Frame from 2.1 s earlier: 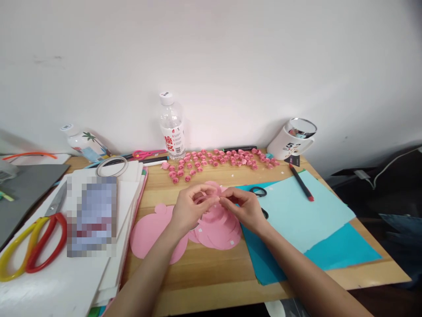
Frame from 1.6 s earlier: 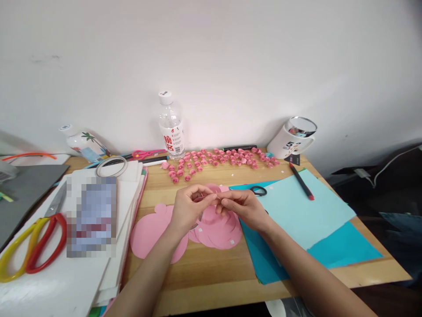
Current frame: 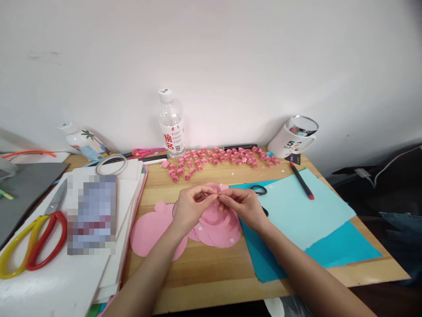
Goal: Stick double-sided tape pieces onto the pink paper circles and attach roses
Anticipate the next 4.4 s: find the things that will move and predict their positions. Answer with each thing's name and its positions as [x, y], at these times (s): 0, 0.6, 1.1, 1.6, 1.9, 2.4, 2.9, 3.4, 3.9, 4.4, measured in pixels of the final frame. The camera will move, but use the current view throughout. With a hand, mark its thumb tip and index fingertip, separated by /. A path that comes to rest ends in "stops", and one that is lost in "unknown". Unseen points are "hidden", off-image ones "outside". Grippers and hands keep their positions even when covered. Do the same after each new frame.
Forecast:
left hand: [218, 197]/[217, 196] [218, 196]/[217, 195] [218, 196]/[217, 195] [218, 195]/[216, 196] [214, 191]/[211, 189] [217, 195]/[214, 192] [220, 198]/[214, 196] stops
right hand: [220, 197]/[216, 200] [220, 199]/[217, 197] [221, 198]/[216, 197] [222, 199]/[217, 199] [237, 202]/[234, 212] [224, 197]/[219, 193] [221, 202]/[218, 199] [221, 198]/[218, 202] [221, 197]/[219, 202] [222, 199]/[217, 199]

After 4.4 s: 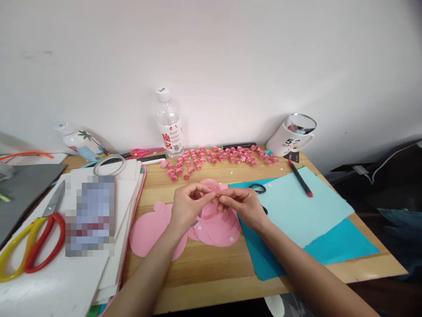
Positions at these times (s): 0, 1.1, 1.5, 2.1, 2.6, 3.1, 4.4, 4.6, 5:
right hand: [220, 198]/[215, 198] [220, 197]/[216, 199] [220, 197]/[217, 200] [220, 198]/[220, 193] [221, 198]/[221, 190] stops

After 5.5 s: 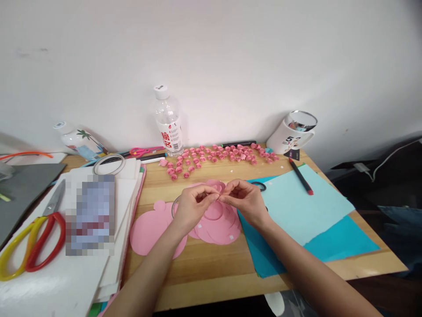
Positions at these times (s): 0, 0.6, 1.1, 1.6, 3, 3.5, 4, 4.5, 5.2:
pink paper spiral strip: [215, 205] [215, 206] [213, 208] [215, 209] [221, 189] [219, 193] [219, 194] [220, 197] [220, 200]
left hand: [218, 196]/[219, 198] [221, 199]/[222, 197] [223, 211]/[222, 212] [225, 212]/[221, 207] [217, 191]/[218, 202] [223, 200]/[220, 187] [216, 189]/[217, 198] [217, 191]/[217, 201] [214, 189]/[217, 197]
right hand: [220, 202]/[226, 194] [216, 208]/[227, 202] [213, 221]/[227, 207] [212, 222]/[232, 214] [236, 180]/[237, 177] [230, 185]/[230, 179] [227, 190]/[231, 184] [223, 198]/[230, 196] [226, 191]/[226, 187]

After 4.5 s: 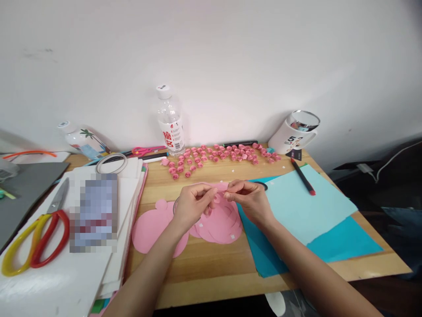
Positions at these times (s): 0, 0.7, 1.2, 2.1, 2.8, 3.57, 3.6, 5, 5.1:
left hand: [219, 190]/[219, 200] [216, 189]/[218, 196] [220, 192]/[220, 201] [218, 189]/[215, 204] [217, 188]/[220, 190] stops
right hand: [225, 198]/[231, 196] [227, 190]/[228, 187] [228, 193]/[232, 190] [228, 189]/[231, 186] [228, 187]/[227, 183] [229, 189]/[231, 186] [229, 189]/[230, 186] [227, 189]/[226, 185] [227, 188]/[227, 185]

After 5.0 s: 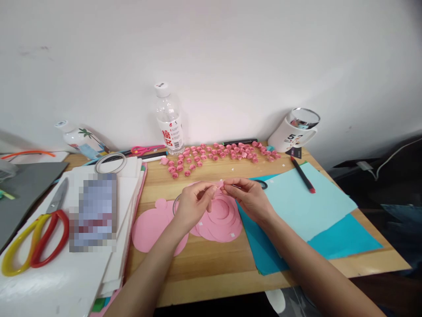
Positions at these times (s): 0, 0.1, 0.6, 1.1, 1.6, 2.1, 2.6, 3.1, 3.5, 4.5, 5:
left hand: [216, 187]/[221, 190] [212, 183]/[221, 188] [214, 185]/[216, 175] [217, 188]/[220, 192] [226, 198]/[225, 190] [219, 190]/[224, 188] [217, 189]/[222, 190] [218, 189]/[224, 187] stops

